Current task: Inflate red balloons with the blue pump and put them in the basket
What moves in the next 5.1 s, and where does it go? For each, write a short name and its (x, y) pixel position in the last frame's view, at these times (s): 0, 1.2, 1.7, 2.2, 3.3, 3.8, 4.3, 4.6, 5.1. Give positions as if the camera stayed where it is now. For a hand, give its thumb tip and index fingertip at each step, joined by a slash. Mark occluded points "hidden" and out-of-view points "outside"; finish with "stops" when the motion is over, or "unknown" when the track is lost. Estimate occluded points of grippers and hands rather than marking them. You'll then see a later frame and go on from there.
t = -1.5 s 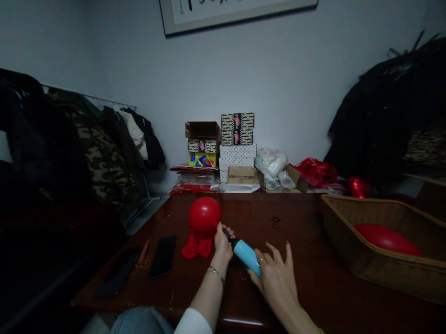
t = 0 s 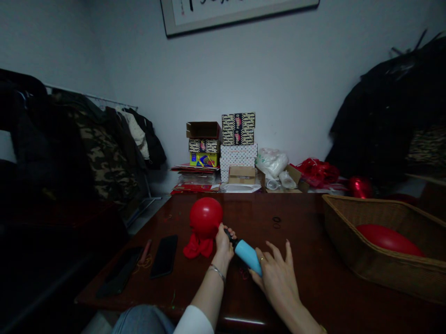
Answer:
red balloon: (206, 216) (197, 215) (204, 215) (196, 214) (206, 215) (197, 216) (194, 214) (204, 217) (205, 217)
blue hand pump: (247, 254) (258, 268) (247, 257) (262, 272) (246, 255) (261, 273) (260, 269) (250, 259) (247, 259)
left hand: (223, 223)/(225, 228) (217, 219)/(218, 225) (222, 223)/(224, 228) (214, 219)/(216, 224) (222, 223)/(224, 228) (212, 220)/(214, 224) (213, 219)/(215, 224) (221, 222)/(223, 227) (222, 223)/(224, 229)
right hand: (253, 267)/(257, 250) (266, 284)/(268, 265) (253, 269)/(256, 254) (273, 294)/(273, 271) (251, 269)/(255, 252) (273, 294)/(272, 270) (270, 287)/(270, 266) (257, 273)/(259, 255) (256, 273)/(258, 257)

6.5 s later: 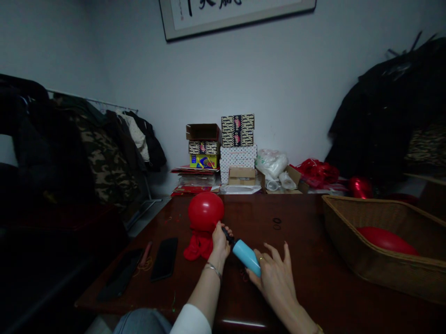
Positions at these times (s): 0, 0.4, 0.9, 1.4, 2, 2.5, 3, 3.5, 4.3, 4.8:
blue hand pump: (245, 254) (253, 264) (266, 276) (251, 258) (258, 270) (266, 277) (252, 260) (252, 265) (257, 268) (248, 258)
right hand: (251, 267)/(254, 251) (261, 282)/(264, 263) (277, 297)/(276, 274) (258, 273)/(260, 256) (269, 290)/(269, 270) (277, 298)/(277, 275) (259, 275)/(261, 258) (260, 282)/(262, 263) (267, 286)/(268, 266) (254, 273)/(257, 256)

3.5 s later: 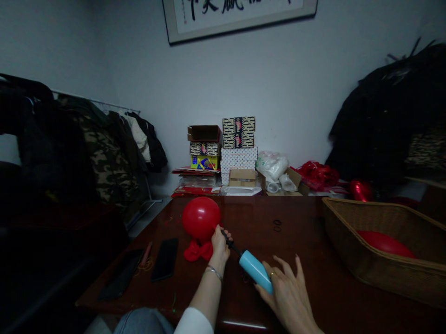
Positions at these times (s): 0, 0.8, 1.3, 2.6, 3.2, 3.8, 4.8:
red balloon: (201, 218) (203, 217) (211, 217) (202, 217) (205, 218) (204, 218) (200, 215)
blue hand pump: (252, 265) (257, 269) (247, 259) (254, 267) (249, 260) (259, 268) (271, 274)
right hand: (260, 282)/(262, 264) (266, 286)/(268, 267) (253, 274)/(257, 257) (262, 283)/(264, 265) (256, 275)/(259, 258) (269, 288)/(269, 267) (281, 295)/(282, 273)

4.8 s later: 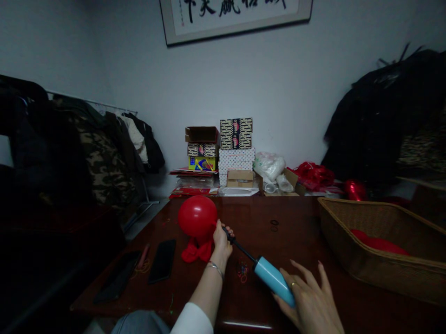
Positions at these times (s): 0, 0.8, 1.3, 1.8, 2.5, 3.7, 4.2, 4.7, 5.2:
red balloon: (198, 216) (202, 221) (206, 219) (214, 213) (209, 216) (214, 214) (206, 219) (201, 218) (206, 221)
blue hand pump: (268, 274) (258, 265) (271, 275) (252, 254) (275, 282) (261, 263) (277, 280) (263, 268) (251, 259)
left hand: (220, 218)/(223, 226) (224, 220)/(227, 227) (225, 217)/(226, 224) (232, 221)/(233, 228) (226, 217)/(229, 226) (232, 221)/(233, 227) (225, 217)/(228, 224) (220, 216)/(224, 223) (223, 220)/(228, 228)
right hand: (277, 293)/(278, 272) (267, 283)/(269, 264) (281, 297)/(283, 275) (260, 268)/(263, 253) (287, 306)/(287, 281) (272, 281)/(273, 262) (288, 306)/(290, 281) (272, 287)/(273, 268) (257, 273)/(260, 257)

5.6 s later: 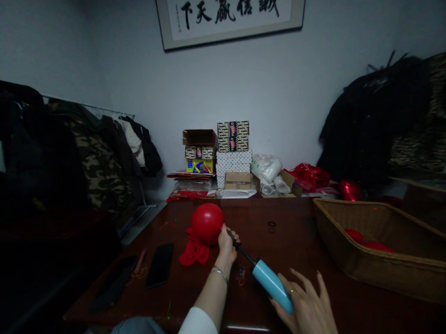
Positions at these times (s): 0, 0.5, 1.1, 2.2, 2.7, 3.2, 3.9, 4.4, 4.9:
red balloon: (208, 223) (216, 218) (211, 218) (212, 219) (207, 221) (207, 218) (208, 214) (208, 213) (216, 215)
blue hand pump: (266, 277) (260, 265) (258, 269) (248, 257) (269, 282) (261, 269) (245, 254) (265, 274) (249, 254)
left hand: (225, 222)/(229, 231) (235, 226)/(236, 234) (225, 224)/(227, 228) (226, 224)/(228, 230) (222, 224)/(224, 229) (224, 221)/(225, 226) (223, 217)/(223, 223) (222, 218)/(223, 222) (230, 222)/(231, 227)
right hand: (276, 298)/(277, 277) (269, 281)/(270, 264) (270, 289)/(270, 267) (255, 270)/(259, 254) (280, 307)/(281, 284) (271, 287)/(273, 270) (252, 267)/(255, 255) (275, 296)/(278, 275) (255, 265)/(259, 254)

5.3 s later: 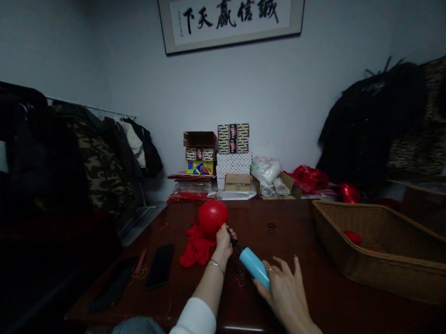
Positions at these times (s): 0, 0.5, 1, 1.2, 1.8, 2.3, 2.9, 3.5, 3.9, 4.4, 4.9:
red balloon: (213, 218) (209, 215) (215, 217) (210, 219) (203, 218) (210, 221) (215, 220) (210, 220) (215, 220) (211, 220) (205, 218)
blue hand pump: (252, 263) (265, 280) (248, 257) (246, 258) (265, 285) (254, 267) (252, 265) (270, 283) (250, 260) (252, 266) (269, 284)
right hand: (259, 277)/(262, 262) (275, 302)/(277, 283) (255, 270)/(259, 258) (253, 270)/(257, 258) (275, 308)/(276, 286) (261, 282)/(265, 268) (261, 282)/(263, 266) (278, 305)/(280, 286) (257, 273)/(260, 261) (259, 282)/(262, 267) (280, 308)/(283, 287)

